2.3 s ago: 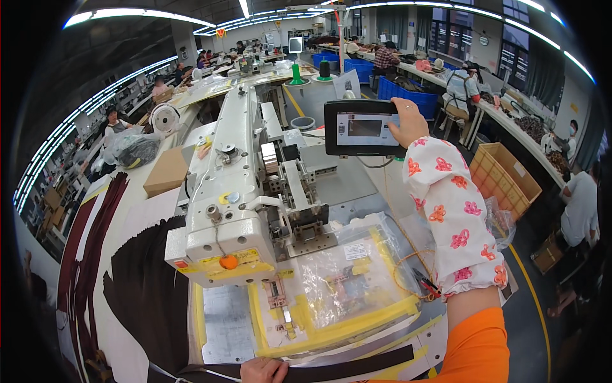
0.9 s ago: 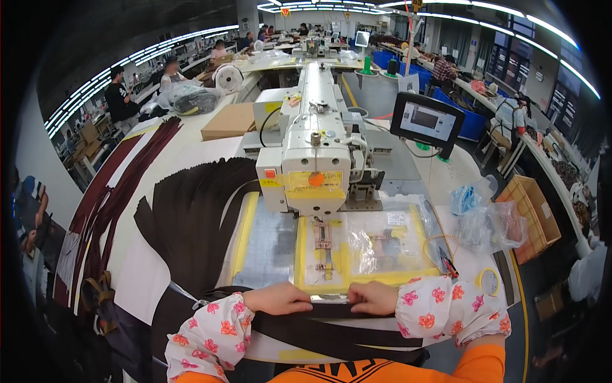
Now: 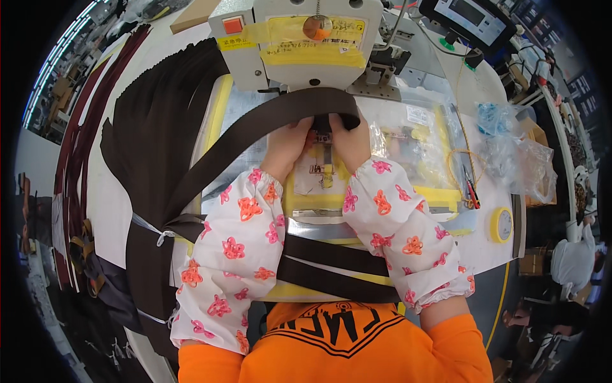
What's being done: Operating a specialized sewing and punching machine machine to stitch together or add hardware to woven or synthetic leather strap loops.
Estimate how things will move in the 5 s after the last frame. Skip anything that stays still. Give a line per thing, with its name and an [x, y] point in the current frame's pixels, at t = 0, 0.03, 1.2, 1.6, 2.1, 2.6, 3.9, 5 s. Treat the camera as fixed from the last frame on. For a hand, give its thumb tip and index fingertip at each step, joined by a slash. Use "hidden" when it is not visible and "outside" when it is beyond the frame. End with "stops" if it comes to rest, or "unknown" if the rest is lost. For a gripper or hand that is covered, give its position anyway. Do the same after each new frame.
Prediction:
dark brown webbing strap: [239, 134] [239, 131] [295, 116] [298, 116] [253, 99] [224, 75] [194, 84] [183, 86]
left hand: [309, 113]/[312, 122] [311, 113]/[311, 117] [317, 144]/[321, 129] [319, 151]/[320, 137] [338, 151]/[354, 136] [301, 135]/[311, 128] [299, 135]/[308, 127] [298, 123]/[306, 115]
right hand: [334, 113]/[336, 110] [333, 114]/[337, 110] [337, 113]/[346, 99] [330, 135]/[331, 126] [313, 142]/[315, 124] [341, 142]/[326, 130] [334, 140]/[326, 130] [339, 131]/[324, 119]

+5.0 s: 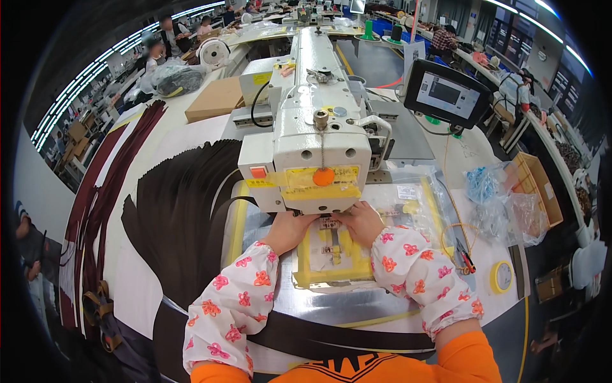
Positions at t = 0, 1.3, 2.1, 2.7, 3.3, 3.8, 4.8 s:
dark brown webbing strap: [232, 200] [232, 197] [239, 214] [226, 218] stops
dark brown webbing strap: [320, 332] [320, 332] [320, 332] [320, 332] [318, 297] [293, 245] [284, 235]
left hand: [313, 221]/[320, 213] [306, 225]/[315, 218] [247, 214]/[246, 209] [280, 224]/[275, 216] [316, 287]/[310, 287] [350, 278]/[351, 277] [327, 225]/[333, 215]
right hand: [346, 224]/[334, 215] [343, 221]/[333, 214] [343, 231]/[333, 224] [347, 231]/[340, 224] [359, 312]/[347, 281] [376, 206]/[371, 210] [338, 210]/[340, 200]

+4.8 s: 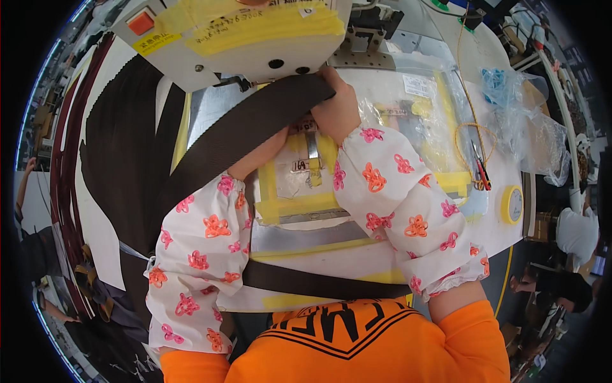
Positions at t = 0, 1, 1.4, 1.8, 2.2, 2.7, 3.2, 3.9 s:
dark brown webbing strap: [229, 137] [231, 125] [189, 99] [161, 90] [158, 99] [160, 96] [155, 100] [146, 111]
left hand: [293, 114]/[303, 99] [303, 136]/[304, 116] [312, 169]/[324, 150] [274, 130]/[285, 110] [280, 128]/[293, 116] [280, 130]/[292, 116] [279, 122]/[289, 107] [272, 111]/[277, 98]
right hand: [311, 93]/[314, 79] [322, 126]/[312, 118] [304, 129]/[305, 104] [315, 125]/[303, 107] [327, 132]/[308, 116] [319, 132]/[306, 113] [318, 124]/[307, 116] [314, 117]/[302, 106]

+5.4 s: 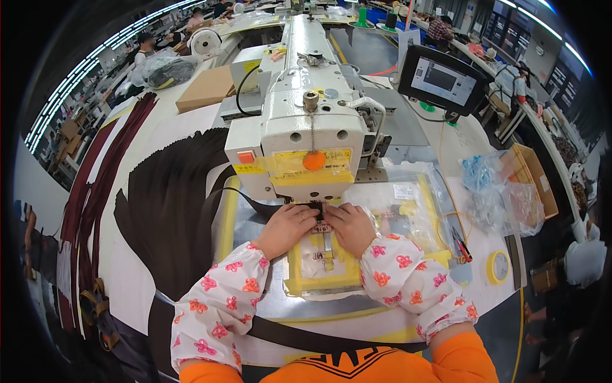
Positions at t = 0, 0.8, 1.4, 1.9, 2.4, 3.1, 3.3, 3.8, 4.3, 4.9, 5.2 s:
dark brown webbing strap: [222, 191] [224, 190] [240, 200] [199, 183] [220, 178] hidden hidden hidden hidden [215, 207] [215, 207]
left hand: [310, 232]/[312, 223] [303, 216]/[308, 211] [247, 196]/[254, 179] [215, 167]/[209, 157] [262, 198]/[261, 176] [242, 159]/[237, 147] [252, 200]/[252, 182] [255, 221]/[253, 204] [254, 221]/[252, 205] [305, 340]/[306, 324] [300, 350]/[304, 332]
right hand: [335, 227]/[327, 217] [336, 217]/[326, 208] [337, 225]/[330, 218] [326, 223]/[319, 216] [337, 222]/[330, 215] [334, 225]/[327, 219] [373, 179]/[367, 167] [456, 92]/[468, 65] [452, 90]/[465, 64] [380, 330]/[377, 318] [360, 354]/[351, 332]

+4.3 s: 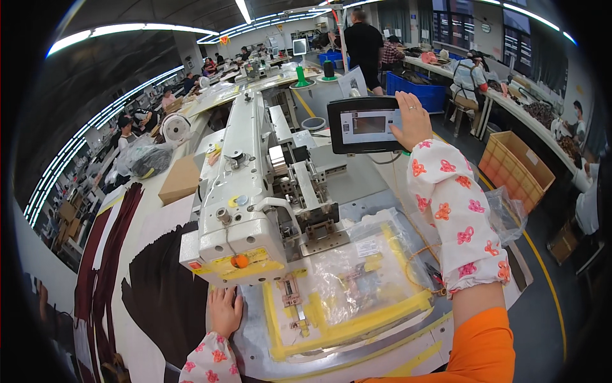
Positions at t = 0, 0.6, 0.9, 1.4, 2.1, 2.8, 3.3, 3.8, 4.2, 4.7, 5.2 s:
dark brown webbing strap: hidden outside outside [277, 372] [246, 309] [242, 311] [249, 305] [247, 296] [251, 296] [252, 300] [249, 293]
left hand: [239, 298]/[234, 284] outside/[294, 380] outside [286, 363]/[272, 371] [312, 349]/[313, 345] [290, 280]/[289, 273] [289, 293]/[292, 282] [294, 300]/[293, 287] [291, 298]/[294, 286] [295, 305]/[295, 290] [295, 299]/[295, 289]
right hand: [394, 126]/[397, 93] [367, 377]/[363, 367] outside/[341, 382] [366, 350]/[350, 340] [326, 264]/[322, 267] [301, 276]/[304, 267] [301, 272]/[300, 261] [306, 272]/[303, 257] [307, 273]/[305, 259] [309, 289]/[306, 277] [311, 293]/[303, 286]

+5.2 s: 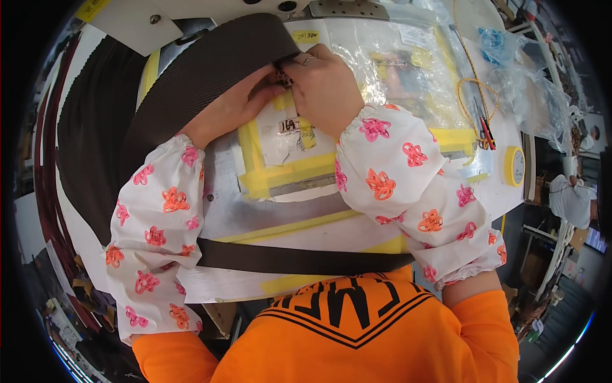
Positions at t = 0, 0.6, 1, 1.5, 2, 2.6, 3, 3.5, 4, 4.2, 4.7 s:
dark brown webbing strap: [182, 84] [132, 104] [125, 96] [127, 97] [127, 94] [125, 94] [125, 90] [122, 87] [127, 81] stops
left hand: [266, 90]/[268, 72] [224, 110]/[228, 83] [249, 87]/[259, 72] [251, 91]/[258, 73] [246, 84]/[256, 63] [243, 85]/[251, 66] [240, 73]/[248, 56] [252, 88]/[255, 72] [251, 93]/[253, 82] stops
right hand: [296, 79]/[283, 68] [281, 84]/[276, 65] [293, 84]/[279, 70] [293, 89]/[279, 71] [289, 82]/[277, 68] [289, 77]/[276, 66] [290, 68]/[277, 61] [298, 77]/[274, 60] [293, 77]/[278, 66] stops

